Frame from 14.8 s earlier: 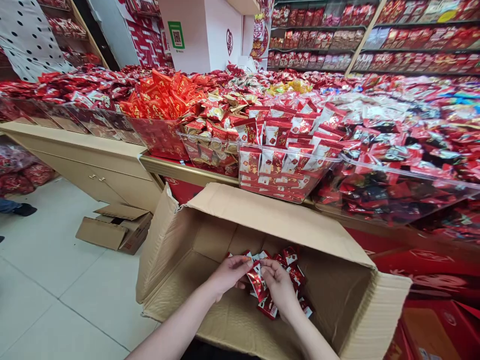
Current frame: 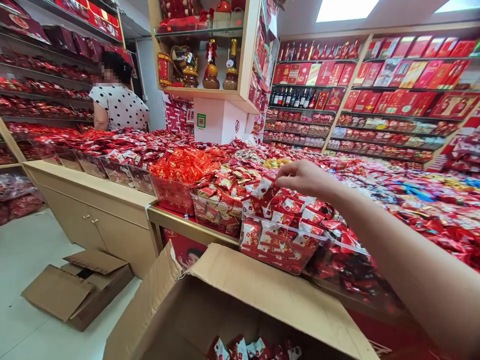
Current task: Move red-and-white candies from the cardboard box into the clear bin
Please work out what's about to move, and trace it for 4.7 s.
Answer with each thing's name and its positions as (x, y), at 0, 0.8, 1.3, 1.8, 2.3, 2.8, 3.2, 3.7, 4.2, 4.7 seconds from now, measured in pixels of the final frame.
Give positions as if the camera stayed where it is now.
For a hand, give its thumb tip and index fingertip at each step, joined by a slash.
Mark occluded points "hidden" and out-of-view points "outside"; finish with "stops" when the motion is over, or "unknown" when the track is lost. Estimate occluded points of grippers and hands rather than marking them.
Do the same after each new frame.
red-and-white candy packet: (264, 191) (302, 197) (312, 189) (302, 208) (288, 214) (263, 192) (264, 201) (260, 190) (262, 192) (267, 191)
right hand: (279, 184)/(279, 189) (314, 192)/(315, 197) (323, 190)/(322, 194) (312, 203)/(310, 205) (297, 211)/(292, 214) (272, 200)/(273, 201) (276, 205)/(282, 209) (280, 187)/(276, 191) (280, 198)/(275, 202) (283, 190)/(282, 193)

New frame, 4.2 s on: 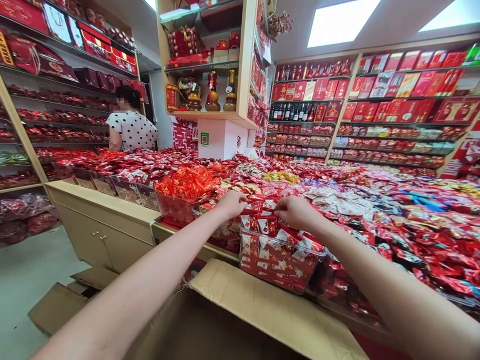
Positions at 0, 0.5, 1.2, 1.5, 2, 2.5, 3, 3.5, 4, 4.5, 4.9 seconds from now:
red-and-white candy packet: (259, 208) (264, 207) (270, 214) (270, 214) (270, 214) hidden hidden hidden hidden hidden hidden
red-and-white candy packet: hidden hidden hidden hidden hidden hidden hidden (267, 203) (280, 196) (310, 219) (311, 225)
left hand: (246, 203)/(249, 205) (253, 203)/(253, 211) (259, 204)/(263, 201) (262, 207)/(264, 204) (261, 213)/(260, 210) (263, 218)/(264, 218) (270, 223)/(273, 222) (270, 212)/(269, 210) (275, 213)/(274, 203) (300, 219)/(304, 213) (303, 223)/(312, 219)
right hand: (278, 213)/(274, 217) (282, 205)/(281, 208) (288, 208)/(291, 212) (295, 214)/(293, 218) (288, 214)/(286, 218) (281, 218)/(278, 223) (272, 207)/(269, 209) (272, 206)/(272, 208) (295, 194)/(291, 196) (323, 217)/(318, 219) (322, 224)/(316, 225)

